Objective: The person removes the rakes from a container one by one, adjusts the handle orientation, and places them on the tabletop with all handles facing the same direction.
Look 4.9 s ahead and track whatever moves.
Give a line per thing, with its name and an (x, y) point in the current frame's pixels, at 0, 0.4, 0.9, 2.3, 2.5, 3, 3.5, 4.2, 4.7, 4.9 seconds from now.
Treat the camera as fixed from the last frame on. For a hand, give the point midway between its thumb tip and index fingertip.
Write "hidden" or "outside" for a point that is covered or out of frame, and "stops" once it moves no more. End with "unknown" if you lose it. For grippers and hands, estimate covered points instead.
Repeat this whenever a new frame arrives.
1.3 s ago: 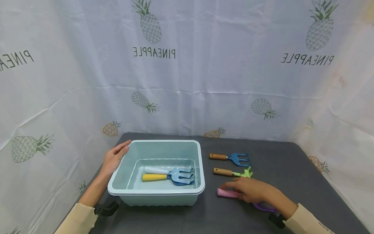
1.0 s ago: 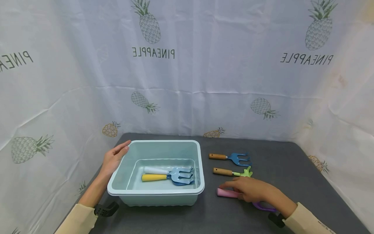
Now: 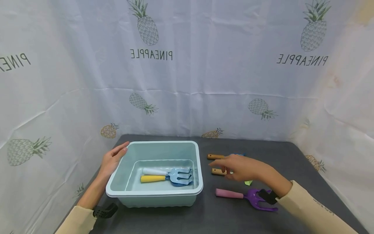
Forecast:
right hand: (218, 173) (200, 164) (176, 155) (149, 166) (148, 168) (147, 171) (148, 173) (149, 170) (147, 167) (147, 167)

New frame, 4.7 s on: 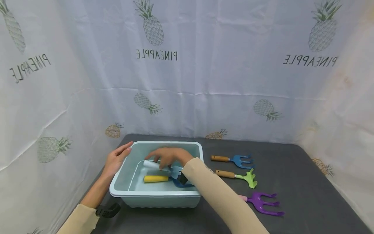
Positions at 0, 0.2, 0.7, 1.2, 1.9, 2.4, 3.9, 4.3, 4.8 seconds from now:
light blue hand rake: (169, 170) (169, 169) (167, 166) (167, 159) (186, 148) (210, 149) (274, 157) (280, 162) (282, 165)
right hand: (151, 167) (150, 167) (148, 164) (146, 157) (163, 145) (188, 143) (258, 152) (265, 158) (268, 162)

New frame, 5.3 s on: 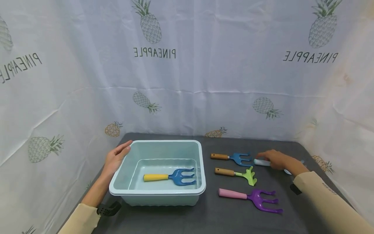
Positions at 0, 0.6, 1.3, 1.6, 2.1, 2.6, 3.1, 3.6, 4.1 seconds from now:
right hand: (267, 161) (267, 162) (264, 150) (258, 139) (240, 132) (207, 134) (177, 142) (154, 155) (149, 164)

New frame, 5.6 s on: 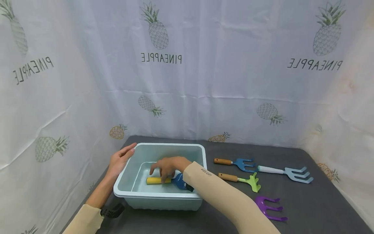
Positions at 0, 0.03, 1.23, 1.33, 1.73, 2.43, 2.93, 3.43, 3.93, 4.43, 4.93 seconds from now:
blue rake with yellow handle: (172, 181) (172, 181) (173, 180) (171, 179) (172, 174) (170, 171) (166, 168) (170, 160) (179, 154) (193, 150) (209, 149)
right hand: (154, 182) (154, 182) (155, 182) (154, 181) (153, 174) (152, 170) (146, 166) (147, 158) (156, 150) (171, 145) (186, 144)

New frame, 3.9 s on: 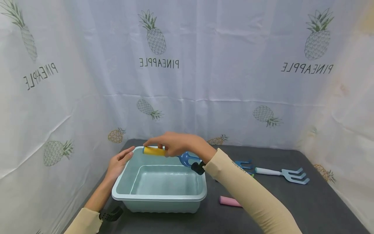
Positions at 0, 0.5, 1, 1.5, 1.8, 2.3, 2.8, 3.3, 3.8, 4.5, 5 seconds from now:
blue rake with yellow handle: (176, 155) (190, 152) (205, 150) (218, 150) (227, 150) (243, 153) (259, 158) (274, 165) (287, 172) (292, 183) (291, 187)
right hand: (154, 151) (169, 147) (183, 145) (194, 146) (204, 145) (222, 147) (239, 153) (252, 158) (266, 168) (274, 179) (274, 183)

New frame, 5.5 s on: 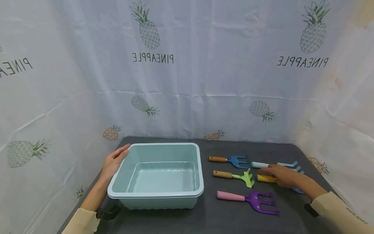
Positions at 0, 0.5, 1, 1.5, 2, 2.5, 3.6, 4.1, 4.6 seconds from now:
right hand: (269, 179) (269, 180) (270, 180) (265, 173) (254, 159) (226, 149) (159, 168) (149, 177) (149, 185)

